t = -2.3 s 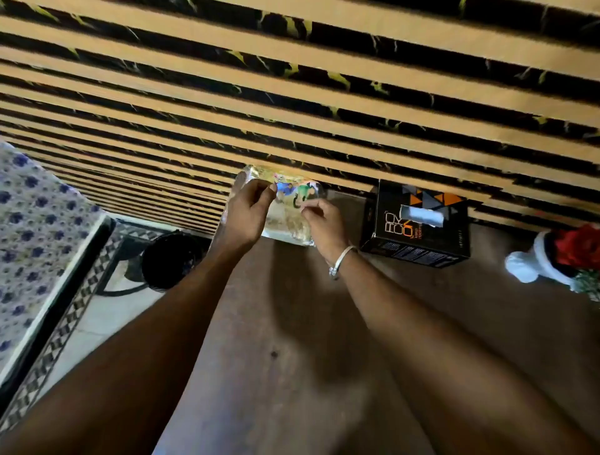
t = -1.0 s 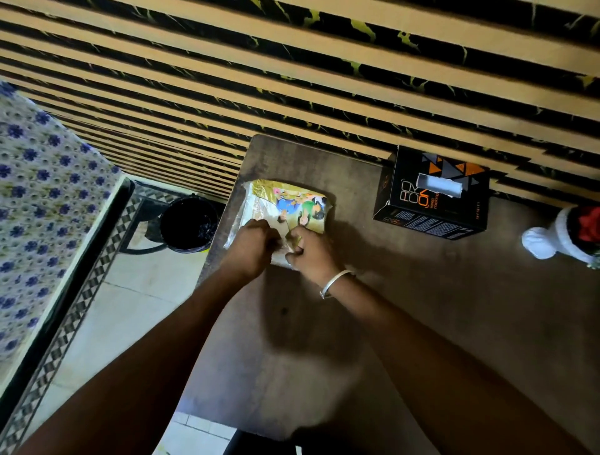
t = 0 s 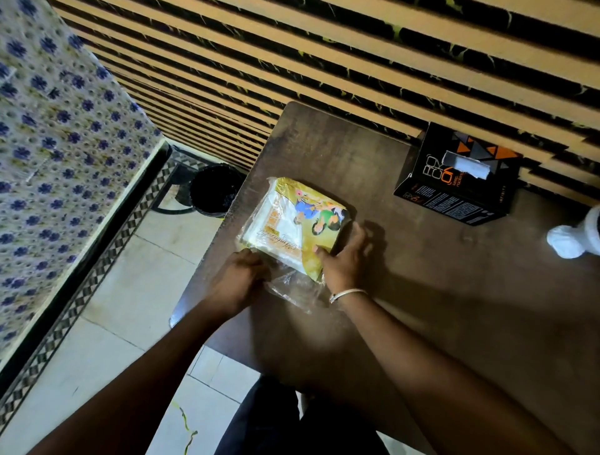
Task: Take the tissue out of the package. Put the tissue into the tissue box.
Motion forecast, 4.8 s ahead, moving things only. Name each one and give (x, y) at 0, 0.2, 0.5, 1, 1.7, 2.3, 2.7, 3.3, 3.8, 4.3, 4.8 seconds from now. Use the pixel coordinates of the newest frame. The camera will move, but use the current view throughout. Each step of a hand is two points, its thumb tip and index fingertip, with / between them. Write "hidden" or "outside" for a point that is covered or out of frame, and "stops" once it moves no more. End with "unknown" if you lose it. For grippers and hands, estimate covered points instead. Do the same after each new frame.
clear and yellow plastic tissue wrapper: (292, 233) (290, 234) (284, 229) (286, 230) (278, 231) (284, 217) (295, 214) (322, 197) (305, 179) (308, 193) (314, 192)
stack of white tissues with orange border: (292, 227) (289, 229) (286, 226) (289, 227) (280, 229) (282, 217) (292, 214) (221, 211) (280, 251) (288, 264) (291, 265)
left hand: (258, 285)/(265, 285) (259, 285)/(259, 284) (247, 281)/(244, 276) (244, 302)/(245, 286) (273, 260)/(275, 264) (287, 246)/(278, 229) (297, 243)/(299, 229) (222, 234)/(222, 222) (261, 259)/(271, 238) (279, 254)/(277, 241) (270, 266)/(273, 245)
right hand: (312, 251)/(345, 228) (287, 268)/(293, 250) (259, 290)/(270, 288) (280, 242)/(288, 251) (298, 205)/(320, 187) (297, 196)/(303, 190) (313, 192)/(315, 185) (353, 191)/(359, 189) (343, 198)/(354, 187) (339, 203)/(356, 201) (300, 266)/(312, 256)

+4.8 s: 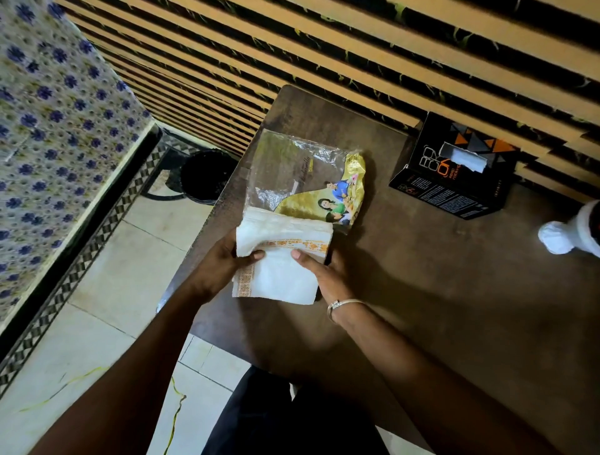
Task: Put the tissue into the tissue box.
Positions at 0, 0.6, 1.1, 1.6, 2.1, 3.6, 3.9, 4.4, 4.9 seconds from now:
stack of white tissues with orange border: (281, 256) (283, 274) (286, 257) (284, 258) (284, 258) (272, 256) stops
black tissue box with orange triangles: (456, 166) (456, 166) (456, 166) (456, 166) (456, 166) (472, 188) (478, 265) (465, 291) (465, 290)
left hand: (260, 256)/(264, 235) (271, 283)/(271, 257) (271, 260)/(271, 240) (262, 239)/(248, 238) (259, 249)/(242, 227) (450, 186)/(436, 164) (457, 282)/(429, 242) (447, 313)/(417, 268) (399, 309)/(393, 267)
right hand: (292, 257)/(304, 247) (300, 266)/(310, 258) (304, 263)/(302, 259) (311, 257)/(329, 252) (291, 267)/(318, 257) (519, 207)/(503, 208) (517, 298)/(532, 293) (492, 327)/(518, 320) (403, 315)/(450, 233)

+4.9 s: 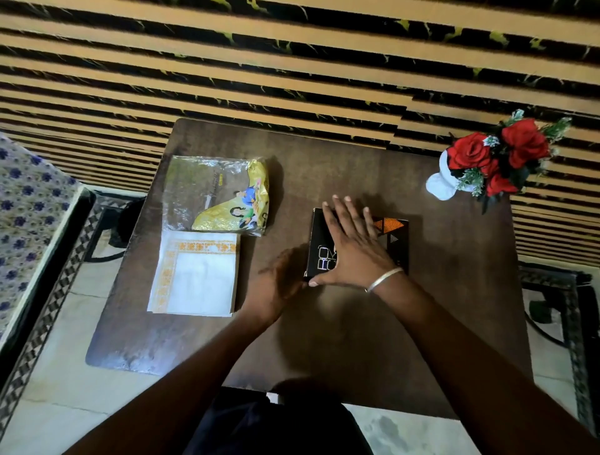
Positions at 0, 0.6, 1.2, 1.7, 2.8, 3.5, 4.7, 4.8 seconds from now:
stack of white tissues with orange border: (195, 273) (195, 273) (195, 273) (195, 273) (195, 273) (201, 274) (207, 275) (208, 275)
left hand: (306, 281)/(296, 246) (300, 282)/(307, 252) (279, 270)/(278, 273) (288, 252)/(294, 252) (311, 283)/(290, 271) (196, 249)/(170, 242) (194, 275)/(190, 273) (191, 279)/(188, 276)
right hand: (309, 284)/(329, 202) (309, 287)/(317, 207) (311, 286)/(312, 210) (306, 250)/(308, 230) (308, 287)/(314, 204) (316, 289)/(300, 235) stops

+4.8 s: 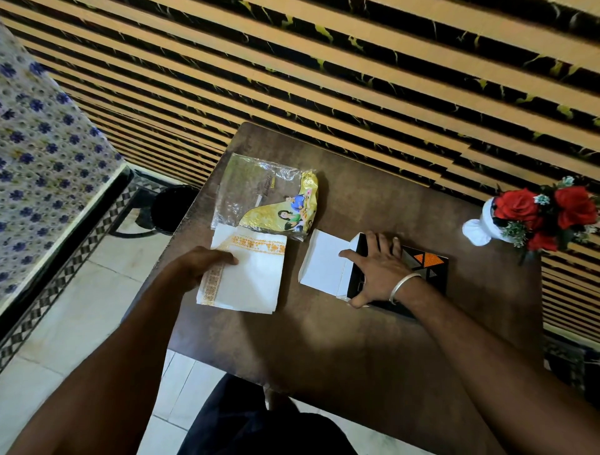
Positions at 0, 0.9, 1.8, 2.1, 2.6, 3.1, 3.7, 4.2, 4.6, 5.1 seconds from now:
stack of white tissues with orange border: (244, 269) (252, 243) (318, 254) (324, 260) (327, 270) stops
left hand: (237, 268)/(231, 266) (226, 245)/(231, 243) (297, 261)/(308, 260) (299, 261)/(311, 264) (305, 267)/(313, 266) (319, 268)/(329, 257) (311, 258)/(321, 262) (311, 265)/(320, 263) (311, 272)/(319, 259) (322, 271)/(327, 256)
right hand: (351, 305)/(342, 250) (351, 306)/(345, 253) (350, 309)/(354, 244) (361, 297)/(371, 230) (358, 308)/(362, 233) (357, 307)/(361, 229) (356, 308)/(357, 261) (356, 309)/(356, 261) (352, 306)/(351, 244) (355, 308)/(357, 272)

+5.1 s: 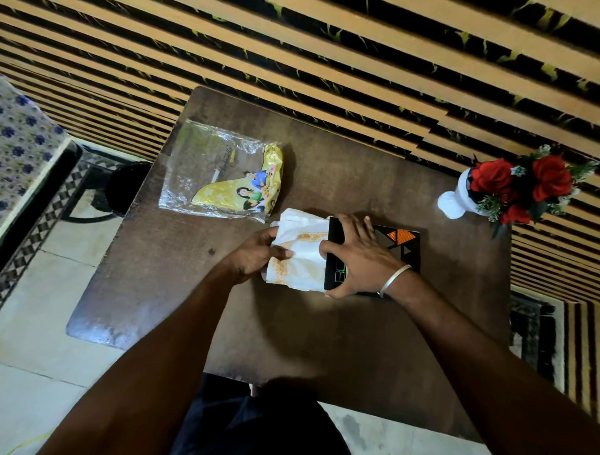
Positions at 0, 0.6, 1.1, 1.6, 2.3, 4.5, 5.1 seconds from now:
stack of white tissues with orange border: (299, 250) (313, 248) (318, 247) (318, 249) (323, 246) hidden hidden
left hand: (292, 256)/(297, 240) (314, 256)/(316, 242) (321, 257)/(329, 239) (327, 254)/(333, 241) (332, 251)/(328, 233) (306, 238)/(303, 226) (297, 227)/(296, 219)
right hand: (327, 296)/(328, 257) (327, 293)/(328, 246) (329, 290)/(333, 242) (327, 292)/(329, 245) (324, 288)/(328, 239) (309, 287)/(313, 216) (325, 238)/(326, 220)

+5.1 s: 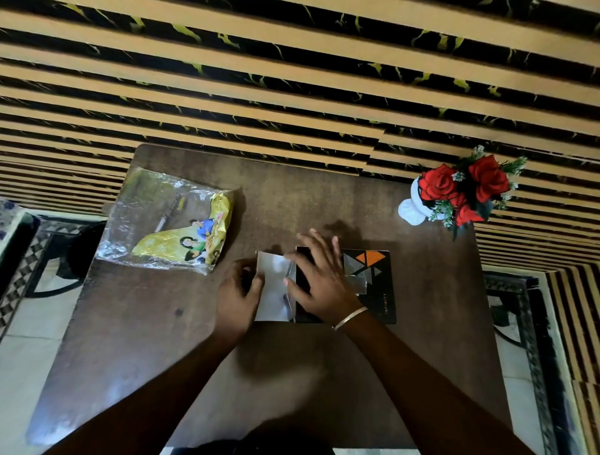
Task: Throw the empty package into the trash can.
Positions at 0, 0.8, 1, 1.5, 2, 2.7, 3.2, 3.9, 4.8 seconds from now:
black tissue box with orange triangles: (344, 286) (341, 285) (343, 286) (344, 286) (341, 266) (320, 181) stops
left hand: (259, 272)/(258, 263) (296, 271)/(298, 263) (307, 276)/(298, 264) (313, 272)/(283, 252) (304, 251)/(298, 243) (286, 161)/(289, 159) (282, 158)/(283, 157) (172, 215)/(129, 180) (168, 225)/(164, 219)
right hand: (289, 277)/(288, 257) (357, 263)/(368, 245) (356, 264)/(369, 245) (362, 262)/(384, 242) (378, 255)/(375, 251) (355, 172)/(361, 170) (354, 169)/(362, 166) (203, 239)/(216, 179) (198, 244)/(177, 189)

